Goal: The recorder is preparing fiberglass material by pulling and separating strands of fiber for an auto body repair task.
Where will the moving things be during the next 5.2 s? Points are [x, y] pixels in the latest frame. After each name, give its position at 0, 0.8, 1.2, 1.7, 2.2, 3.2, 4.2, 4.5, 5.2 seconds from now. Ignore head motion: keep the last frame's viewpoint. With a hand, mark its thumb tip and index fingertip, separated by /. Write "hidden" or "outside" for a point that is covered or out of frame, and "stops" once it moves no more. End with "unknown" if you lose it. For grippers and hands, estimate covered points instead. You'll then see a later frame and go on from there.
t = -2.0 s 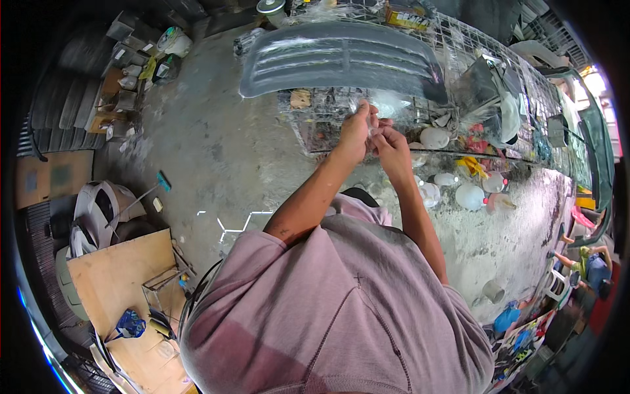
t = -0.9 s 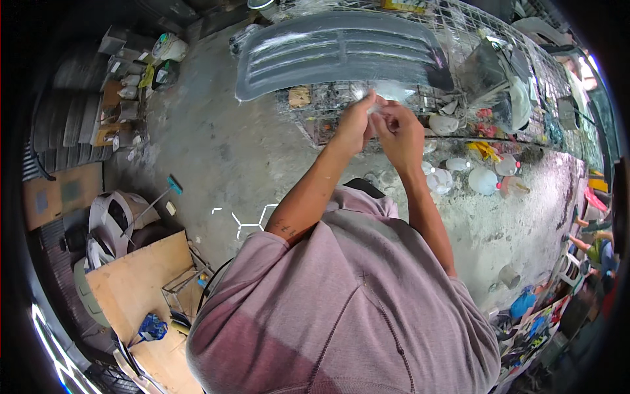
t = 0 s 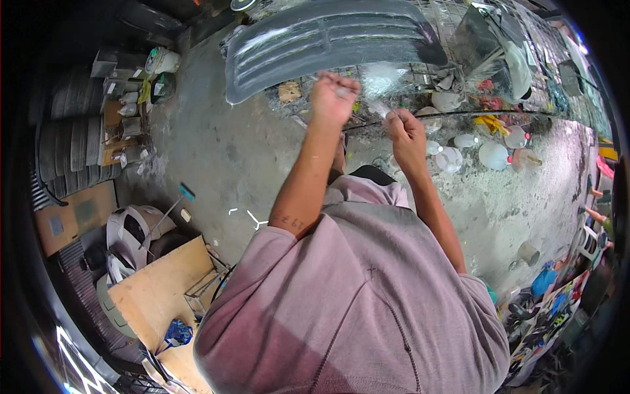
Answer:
bundle of white fiberglass strands: [342, 93] [362, 100] [367, 104] [375, 103] [341, 97] [335, 62] [331, 58] [334, 65] [320, 55]
left hand: [323, 70]/[330, 75] [349, 77]/[365, 87] [352, 79]/[364, 86] [353, 79]/[373, 90] [332, 79]/[343, 82] [329, 42]/[344, 48] [327, 42]/[340, 46] [328, 54]/[324, 52] [321, 44]/[340, 48]
right hand: [391, 116]/[387, 123] [382, 111]/[388, 110] [382, 114]/[380, 115] [395, 114]/[393, 115] [396, 125]/[396, 127] [345, 65]/[351, 71] [341, 58]/[344, 61] [346, 69]/[349, 70] [327, 70]/[332, 58]

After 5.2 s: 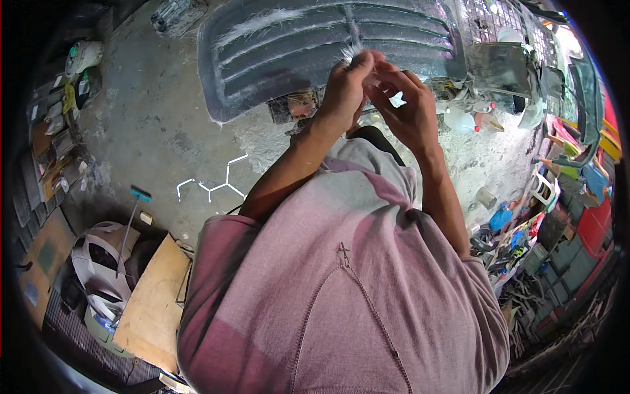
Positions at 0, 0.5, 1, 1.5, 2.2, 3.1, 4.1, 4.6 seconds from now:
bundle of white fiberglass strands: [360, 65] [375, 77] [368, 87] [351, 74] [346, 81] [328, 67] [353, 72] [390, 77]
left hand: [368, 53]/[384, 58] [365, 54]/[379, 61] [364, 56]/[367, 61] [360, 63]/[371, 67] [335, 53]/[352, 60] [311, 33]/[324, 44] [336, 34]/[343, 45] [411, 80]/[410, 83]
right hand: [372, 91]/[379, 74] [383, 93]/[383, 93] [387, 102]/[383, 99] [415, 103]/[406, 102] [384, 95]/[396, 80] [389, 102]/[385, 109] [417, 99]/[409, 99] [422, 90]/[415, 89]

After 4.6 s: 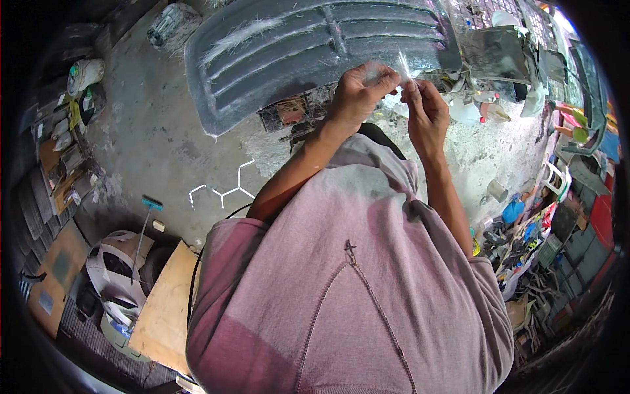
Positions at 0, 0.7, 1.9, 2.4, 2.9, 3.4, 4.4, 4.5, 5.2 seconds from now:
bundle of white fiberglass strands: [374, 76] [390, 76] [380, 79] [349, 73] [359, 70] [380, 69] [364, 70] [361, 69] [358, 69]
left hand: [396, 77]/[397, 80] [377, 63]/[395, 70] [382, 60]/[392, 67] [342, 43]/[355, 47] [332, 46]/[378, 53] [381, 73]/[396, 60] [375, 66]/[375, 57] [375, 64]/[373, 57] [373, 60]/[385, 63]
right hand: [409, 86]/[403, 86] [412, 81]/[403, 82] [392, 80]/[390, 83] [393, 93]/[392, 93] [370, 93]/[383, 84] [378, 93]/[404, 73] [393, 76]/[387, 74] [389, 77]/[390, 71] [385, 80]/[385, 84]

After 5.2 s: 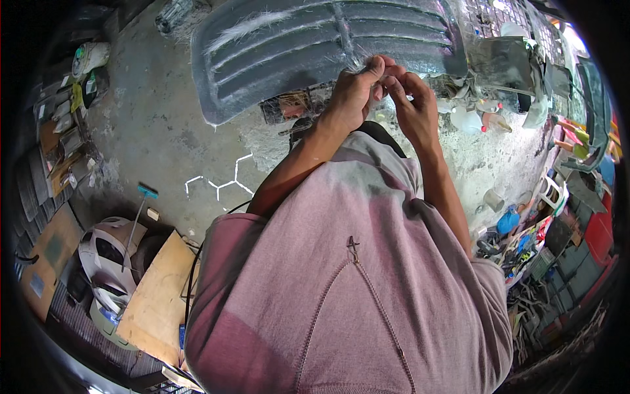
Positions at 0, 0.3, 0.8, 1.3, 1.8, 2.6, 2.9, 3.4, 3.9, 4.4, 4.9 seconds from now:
bundle of white fiberglass strands: [362, 67] [322, 74] [270, 150] [272, 173] [272, 172] [267, 59] [279, 51] [278, 58] [271, 157] [284, 159] [283, 162]
left hand: [378, 59]/[390, 63] [303, 40]/[309, 41] [239, 134]/[245, 130] [248, 163]/[253, 159] [248, 159]/[255, 155] [292, 40]/[287, 37] [301, 38]/[295, 37] [299, 41]/[295, 42] [264, 140]/[261, 131] [269, 139]/[270, 137] [267, 141]/[267, 137]
right hand: [388, 79]/[388, 83] [403, 73]/[404, 75] [296, 12]/[298, 10] [294, 14]/[291, 7] [289, 15]/[286, 12] [313, 25]/[308, 23] [319, 28]/[307, 12] [313, 28]/[307, 6] [291, 11]/[286, 1] [291, 11]/[287, 9] [288, 14]/outside

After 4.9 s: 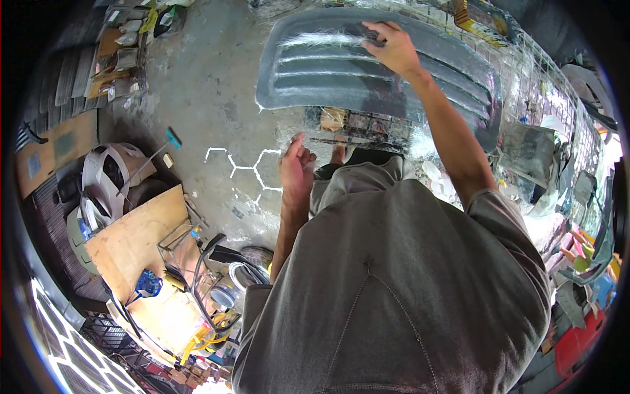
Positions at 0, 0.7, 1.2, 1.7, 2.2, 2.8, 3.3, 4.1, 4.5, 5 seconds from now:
bundle of white fiberglass strands: [305, 163] [299, 161] [301, 161] [303, 165] [295, 152] [333, 111] [387, 138] [410, 134] [428, 138] [368, 105]
left hand: [300, 139]/[302, 136] [291, 133]/[292, 137] [292, 137]/[295, 136] [295, 142]/[297, 139] [285, 128]/[288, 125] [327, 79]/[341, 78] [400, 114]/[412, 105] [414, 115]/[416, 98] [428, 113]/[436, 111] [360, 85]/[361, 88]
right hand: [364, 41]/[364, 24] [368, 44]/[365, 36] [354, 41]/[346, 36] [333, 39]/[327, 34] [325, 39]/[320, 32] [467, 149]/[473, 133] [404, 132]/[397, 127] [450, 154]/[447, 145] [435, 150]/[426, 157] [435, 156]/[429, 156]

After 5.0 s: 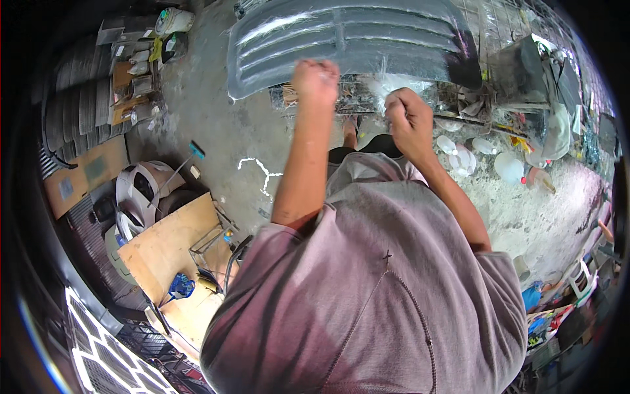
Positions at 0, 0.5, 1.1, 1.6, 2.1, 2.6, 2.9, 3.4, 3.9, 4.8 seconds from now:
bundle of white fiberglass strands: [323, 75] [371, 68] [314, 66] [311, 56] [299, 52] [285, 70] [289, 67] [285, 72] [276, 90] [320, 68]
left hand: [310, 59]/[310, 61] [359, 46]/[376, 50] [302, 36]/[311, 43] [324, 55]/[329, 53] [314, 46]/[316, 46] [298, 58]/[301, 60] [304, 56]/[306, 57] [299, 62]/[301, 63] [275, 70]/[280, 69] [301, 43]/[318, 50]
right hand: [389, 98]/[386, 102] [382, 80]/[383, 83] [370, 83]/[373, 82] [338, 66]/[344, 62] [321, 50]/[330, 40] [336, 22]/[338, 15] [339, 18]/[339, 15] [331, 17]/[327, 11] [347, 13]/[342, 1] [331, 74]/[331, 85]

